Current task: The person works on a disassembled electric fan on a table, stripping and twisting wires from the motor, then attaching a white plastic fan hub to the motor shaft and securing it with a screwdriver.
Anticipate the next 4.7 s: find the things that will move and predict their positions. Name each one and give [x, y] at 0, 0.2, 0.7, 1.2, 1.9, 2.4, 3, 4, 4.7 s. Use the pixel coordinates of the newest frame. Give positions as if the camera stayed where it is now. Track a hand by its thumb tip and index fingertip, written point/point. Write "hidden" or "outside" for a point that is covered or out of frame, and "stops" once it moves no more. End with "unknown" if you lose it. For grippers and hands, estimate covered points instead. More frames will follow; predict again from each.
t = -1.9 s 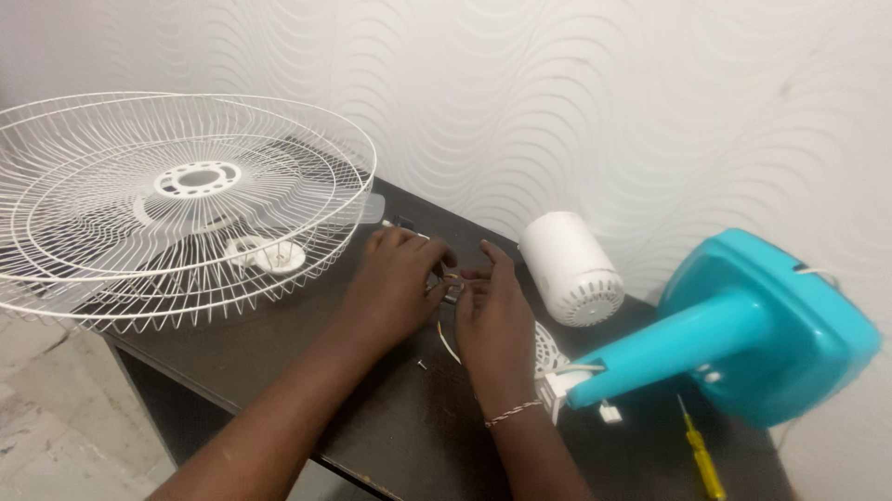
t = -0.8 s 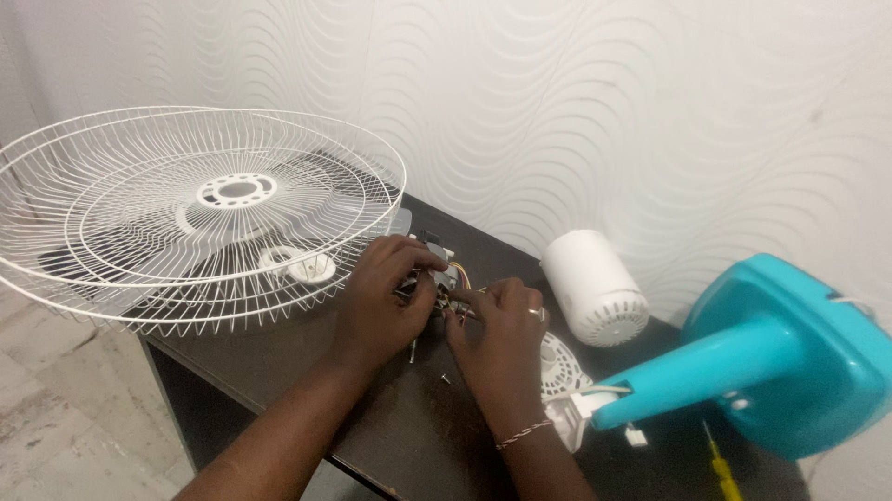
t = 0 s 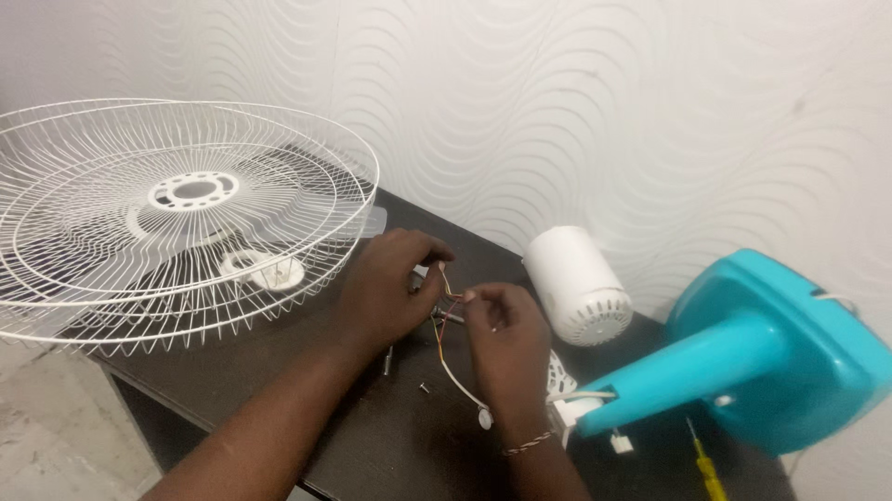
colored motor wires: [452, 295] [458, 296] [459, 299] [459, 298] [465, 290] [465, 289] [465, 298] [465, 295] [470, 291]
left hand: [442, 266]/[445, 257] [437, 267]/[441, 252] [427, 309]/[434, 297] [431, 314]/[437, 295] [453, 292]/[453, 279] [464, 299]/[465, 271] [460, 305]/[459, 291] [464, 303]/[452, 278] [465, 305]/[461, 286]
right hand: [470, 299]/[473, 301] [500, 297]/[506, 290] [484, 304]/[485, 284] [477, 305]/[487, 300] [479, 291]/[485, 298] [481, 292]/[474, 300] [481, 294]/[474, 298] [475, 297]/[475, 301] [479, 294]/[466, 298]

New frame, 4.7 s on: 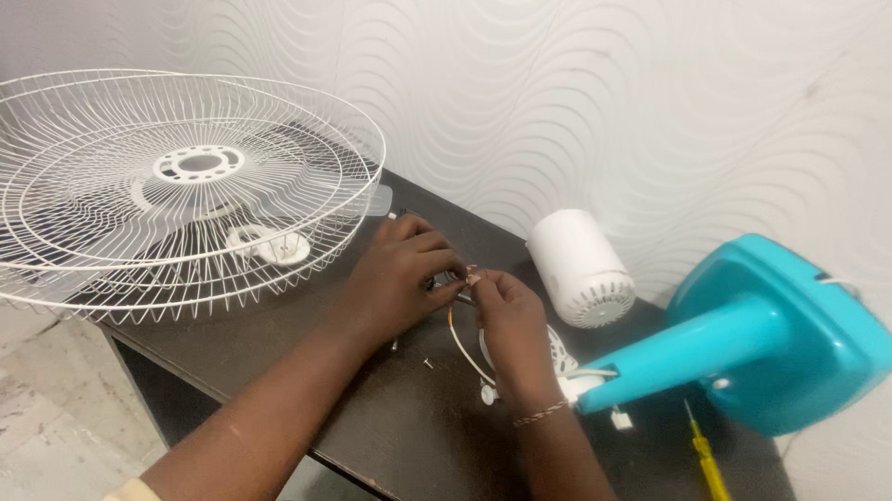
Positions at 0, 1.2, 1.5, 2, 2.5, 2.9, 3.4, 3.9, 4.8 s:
right hand: [476, 279]/[463, 283] [476, 275]/[465, 292] [467, 289]/[479, 289] [480, 277]/[478, 279] [480, 273]/[470, 287] [471, 278]/[470, 284] [470, 277]/[476, 276] [479, 271]/[475, 290] [468, 283]/[480, 280]

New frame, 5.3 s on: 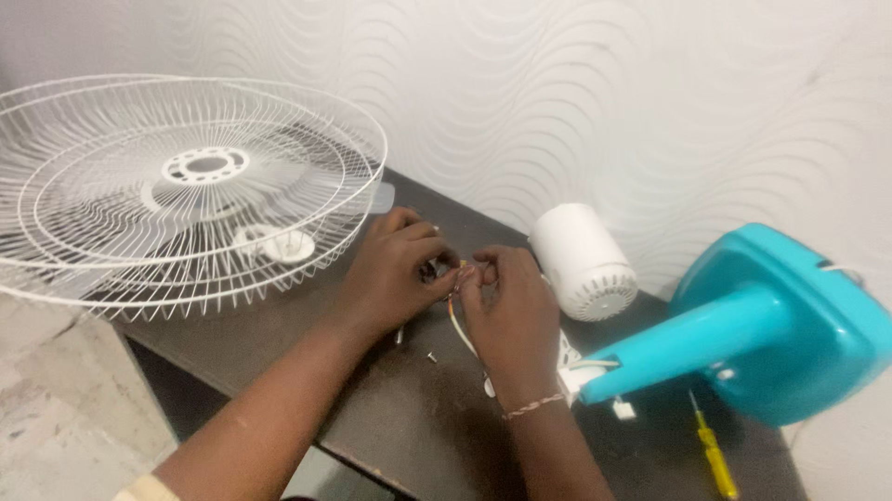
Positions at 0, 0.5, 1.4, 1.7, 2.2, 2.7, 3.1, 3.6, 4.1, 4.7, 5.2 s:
metal fan motor: [429, 267] [421, 256] [411, 265] [412, 266] [410, 265] [402, 267] [396, 265] [393, 269] [402, 271] stops
colored motor wires: [463, 271] [457, 261] [453, 292] stops
left hand: [460, 277]/[448, 263] [418, 254]/[412, 248] [374, 296]/[397, 223] [393, 318]/[396, 218] [424, 310]/[396, 222] [411, 309]/[403, 223] [397, 315]/[400, 227] [395, 316]/[397, 225] [407, 318]/[404, 224] [412, 322]/[401, 234] [392, 324]/[383, 236]
right hand: [469, 271]/[482, 266] [469, 274]/[471, 265] [522, 280]/[523, 275] [518, 370]/[519, 331] [514, 337]/[523, 319] [540, 289]/[552, 280] [611, 330]/[617, 323] [621, 338]/[632, 332] [770, 391]/[785, 379] [649, 366]/[678, 364] [644, 356]/[658, 361]

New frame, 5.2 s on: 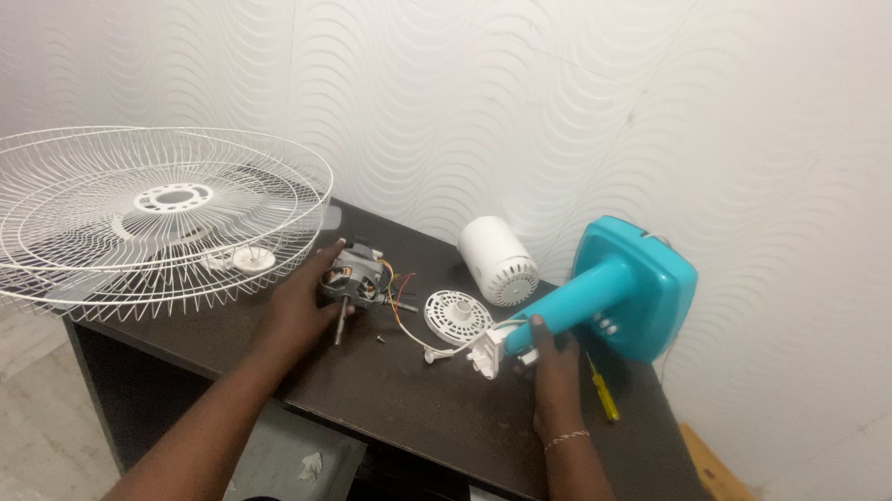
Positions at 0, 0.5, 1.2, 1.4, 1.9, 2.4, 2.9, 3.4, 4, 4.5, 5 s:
white slotted plastic fan hub: [459, 317] [459, 317] [478, 316] [478, 285] [351, 263] [380, 328] [489, 323] [477, 325] [405, 372] [408, 365] [413, 388]
left hand: [351, 313]/[341, 245] [422, 299]/[426, 278] [462, 310]/[473, 294] [464, 291]/[479, 271] [347, 295]/[345, 265] [375, 374]/[373, 349] [331, 355]/[336, 261] [359, 318]/[363, 254] [374, 268]/[363, 243] [363, 257]/[352, 254] [372, 257]/[355, 252]
right hand: [535, 318]/[554, 328] [540, 319]/[544, 323] [557, 319]/[562, 331] [554, 318]/[562, 326] [554, 325]/[593, 320] [400, 385]/[449, 321] [524, 350]/[515, 342] [517, 350]/[511, 345] [461, 356]/[459, 340] [463, 348]/[455, 358] [463, 356]/[453, 346]

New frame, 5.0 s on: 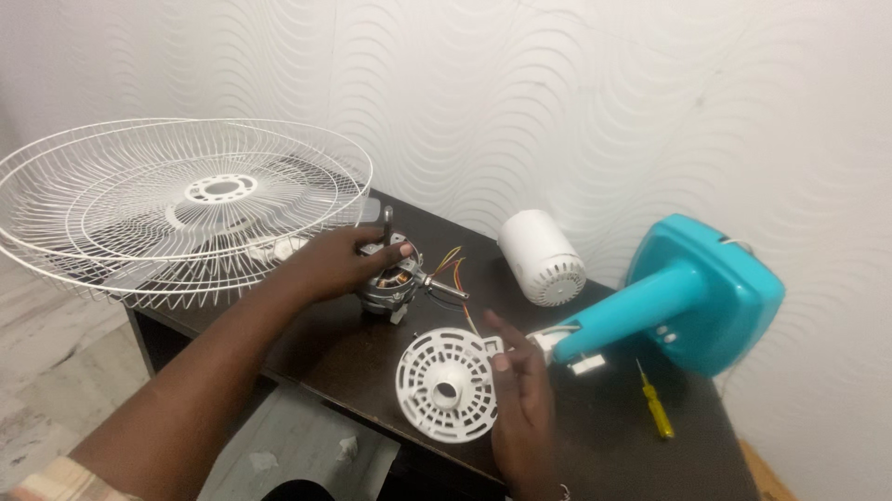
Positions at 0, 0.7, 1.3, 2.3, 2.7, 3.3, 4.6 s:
white slotted plastic fan hub: [449, 385] [422, 411] [440, 405] [427, 410] stops
teal fan base with stand: [683, 294] [683, 294] [683, 294] [647, 286] [645, 274] [640, 290] [639, 293]
left hand: [409, 248]/[392, 242] [410, 259]/[385, 235] [406, 279]/[384, 244] [400, 277]/[380, 242] [403, 281]/[381, 244] [403, 284]/[380, 244] [409, 310]/[375, 226]
right hand: [502, 355]/[491, 344] [462, 356]/[459, 376] [478, 357]/[482, 369] [596, 313]/[585, 304] [598, 273]/[587, 281] [572, 276]/[560, 277] [445, 402]/[466, 359]

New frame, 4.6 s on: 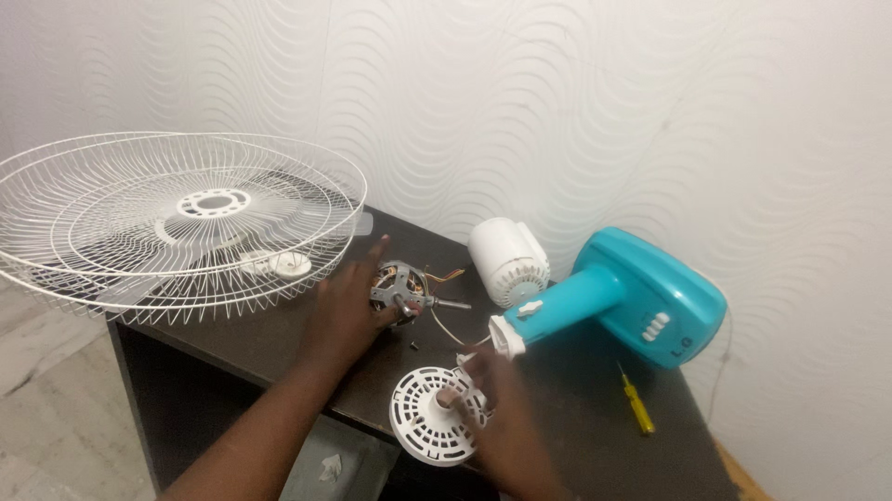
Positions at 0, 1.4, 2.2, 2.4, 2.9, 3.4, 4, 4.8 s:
metal fan motor: [397, 291] hidden [362, 299] [365, 302] hidden hidden hidden hidden
white slotted plastic fan hub: [436, 413] [408, 301] [409, 299] [416, 298] [412, 301] [403, 298] stops
left hand: [416, 315]/[382, 235] [405, 296]/[392, 256] [386, 315]/[385, 269] [375, 289]/[388, 262] [367, 279]/[377, 271] [364, 272]/[370, 262] [369, 253]/[396, 258] [394, 279]/[385, 249]
right hand: [451, 401]/[468, 360] [399, 323]/[422, 291] [411, 313]/[444, 277] [415, 313]/[447, 280] [406, 318]/[427, 288] [401, 313]/[404, 304] [403, 313]/[405, 304] [399, 319]/[439, 277]

